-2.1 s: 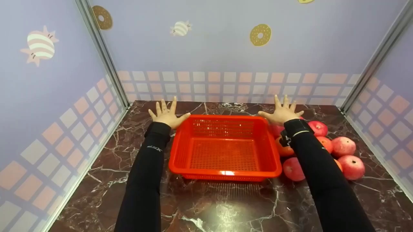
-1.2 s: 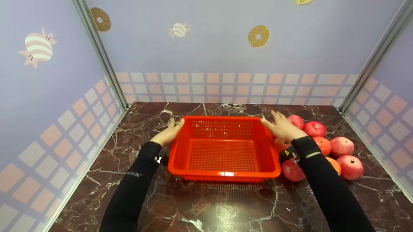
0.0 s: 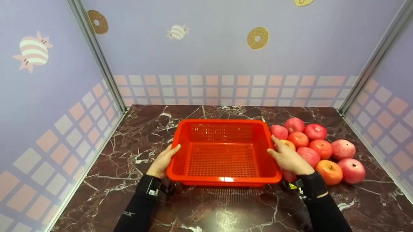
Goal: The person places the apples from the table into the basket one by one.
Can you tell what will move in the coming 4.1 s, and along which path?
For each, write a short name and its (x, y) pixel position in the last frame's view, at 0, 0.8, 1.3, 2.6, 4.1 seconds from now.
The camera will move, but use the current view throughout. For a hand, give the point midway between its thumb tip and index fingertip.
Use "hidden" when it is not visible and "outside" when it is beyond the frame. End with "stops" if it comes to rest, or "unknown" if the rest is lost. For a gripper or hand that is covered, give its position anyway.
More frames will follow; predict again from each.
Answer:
right hand: (267, 139) (268, 142) (268, 141) (286, 158) (272, 167)

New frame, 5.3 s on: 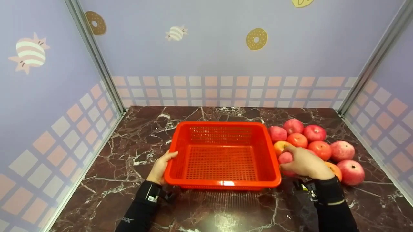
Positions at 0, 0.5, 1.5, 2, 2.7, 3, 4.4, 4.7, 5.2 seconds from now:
pinkish-red apple: (290, 164) (290, 155) (263, 157) (256, 162) (251, 171) stops
right hand: (282, 159) (280, 148) (253, 152) (246, 157) (243, 164) (242, 165) (243, 164) stops

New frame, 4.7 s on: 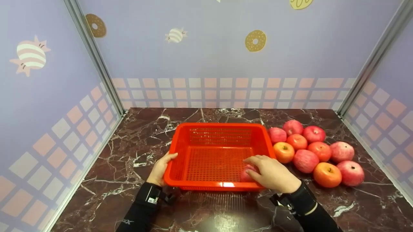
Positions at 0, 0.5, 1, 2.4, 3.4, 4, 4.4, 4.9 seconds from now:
right hand: (243, 163) (243, 162) (246, 160) (296, 144) (298, 150) (291, 153) stops

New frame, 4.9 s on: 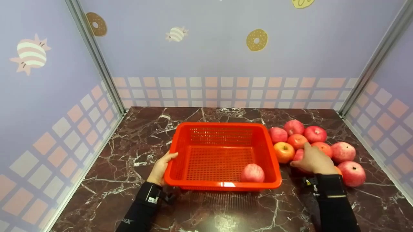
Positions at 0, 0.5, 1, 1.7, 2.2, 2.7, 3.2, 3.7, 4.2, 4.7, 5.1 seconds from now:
pinkish-red apple: (305, 160) (305, 158) (305, 154) (302, 150) (297, 147) (283, 151) (269, 158) (261, 168) (256, 167) (251, 169) (251, 171)
right hand: (292, 152) (294, 150) (294, 149) (293, 143) (288, 142) (273, 147) (260, 154) (251, 164) (247, 164) (241, 166) (240, 166)

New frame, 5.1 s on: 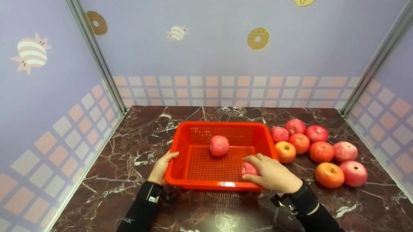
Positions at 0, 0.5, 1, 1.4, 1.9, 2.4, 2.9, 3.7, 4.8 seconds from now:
right hand: (241, 165) (240, 166) (242, 167) (243, 165) (244, 164) (247, 159) (260, 149) (279, 140) (276, 148)

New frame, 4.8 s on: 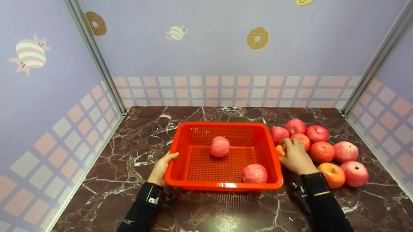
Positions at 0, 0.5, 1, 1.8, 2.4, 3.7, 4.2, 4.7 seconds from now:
yellow-orange apple: (285, 153) (285, 153) (286, 153) (285, 153) (286, 150) (266, 134) (252, 137) (245, 144)
right hand: (277, 148) (276, 149) (274, 149) (273, 149) (275, 146) (257, 129) (241, 135) (236, 145)

